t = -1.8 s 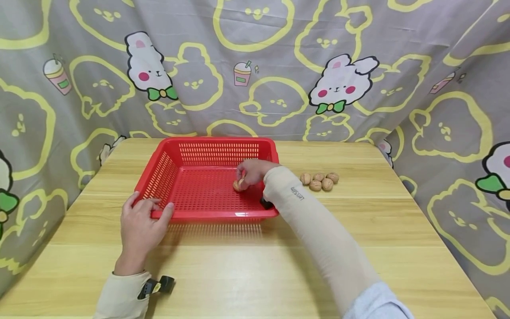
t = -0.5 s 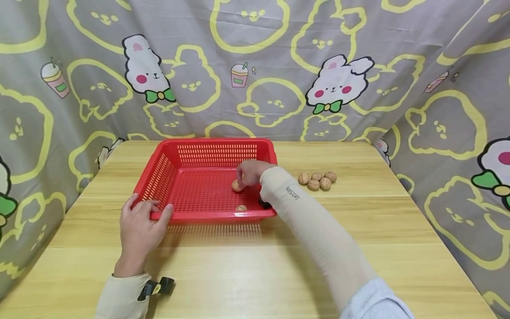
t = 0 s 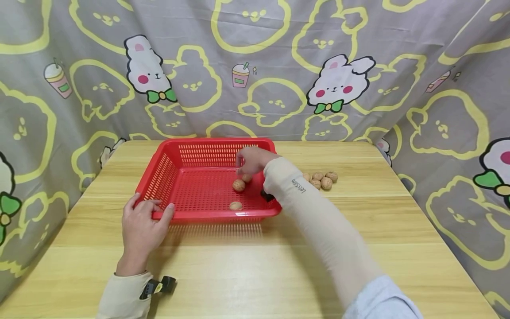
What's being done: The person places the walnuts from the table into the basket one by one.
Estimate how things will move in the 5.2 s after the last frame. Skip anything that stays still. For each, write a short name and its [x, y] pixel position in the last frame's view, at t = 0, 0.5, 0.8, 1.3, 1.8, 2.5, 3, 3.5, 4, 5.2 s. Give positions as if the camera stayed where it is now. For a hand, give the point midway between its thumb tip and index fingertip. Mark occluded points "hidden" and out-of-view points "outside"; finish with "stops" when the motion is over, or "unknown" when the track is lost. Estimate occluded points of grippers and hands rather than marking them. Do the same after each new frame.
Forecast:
light brown walnut: [331, 177] [331, 177] [331, 177] [331, 177] [331, 177] [330, 175] [329, 176] [329, 175] [327, 171] [311, 156]
right hand: [238, 171] [251, 151] [269, 147] [304, 150] [327, 160] [331, 171] [331, 173] [330, 172] [328, 169] [311, 155]

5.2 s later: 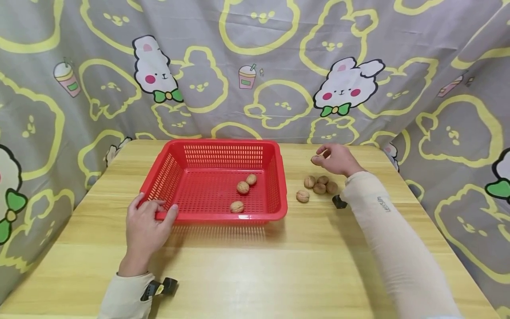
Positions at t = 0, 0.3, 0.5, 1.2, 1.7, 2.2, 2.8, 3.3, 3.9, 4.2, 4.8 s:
light brown walnut: [317, 159] [311, 157] [306, 154] [287, 147] [273, 148] [258, 150] [243, 159] [237, 175] [239, 191] stops
right hand: [317, 158] [311, 155] [305, 152] [285, 146] [269, 147] [253, 150] [237, 161] [232, 176] [235, 195] stops

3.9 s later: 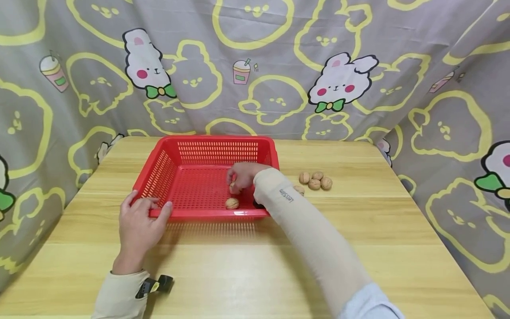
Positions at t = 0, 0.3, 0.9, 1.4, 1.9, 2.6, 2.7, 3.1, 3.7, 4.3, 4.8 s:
right hand: [230, 192] [229, 192] [230, 192] [229, 189] [229, 181] [250, 158] [255, 155] [278, 153] [300, 168] [302, 178] [302, 167]

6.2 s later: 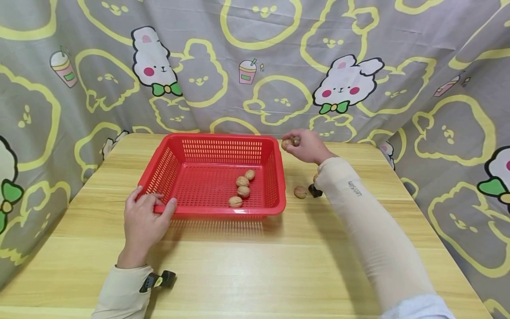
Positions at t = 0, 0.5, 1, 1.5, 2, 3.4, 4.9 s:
light brown walnut: [287, 144] [275, 145] [262, 149] [255, 152] [247, 153] [231, 171] [228, 188]
right hand: [284, 143] [272, 143] [259, 148] [252, 153] [243, 153] [226, 177] [227, 188]

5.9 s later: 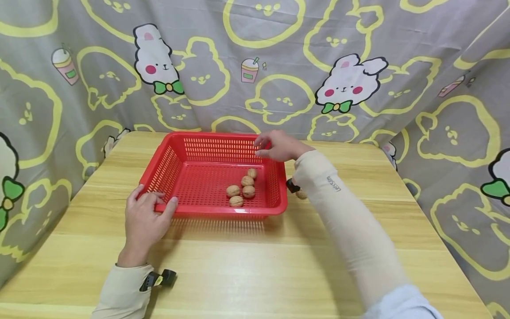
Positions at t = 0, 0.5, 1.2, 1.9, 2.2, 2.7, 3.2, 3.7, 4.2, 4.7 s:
light brown walnut: [320, 179] [320, 179] [318, 177] [319, 176] [317, 173] [313, 164] [306, 155] [297, 149] [291, 144] [276, 139]
right hand: [256, 152] [296, 147] [317, 176] [318, 175] [315, 172] [309, 163] [302, 154] [293, 148] [286, 143] [271, 138]

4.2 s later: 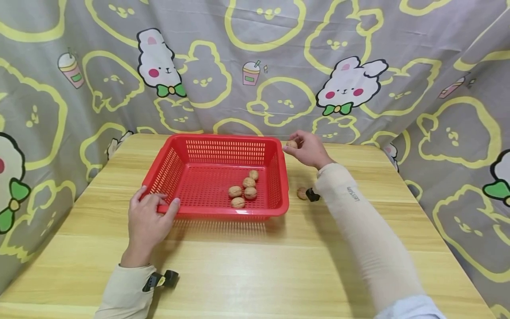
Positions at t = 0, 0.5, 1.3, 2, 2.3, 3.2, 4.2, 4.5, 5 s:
light brown walnut: [292, 145] [277, 140] [262, 135] [246, 150] [245, 157] [238, 175] [239, 182] stops
right hand: [287, 145] [272, 140] [255, 134] [240, 149] [239, 157] [234, 178] [233, 184] [235, 173] [248, 152]

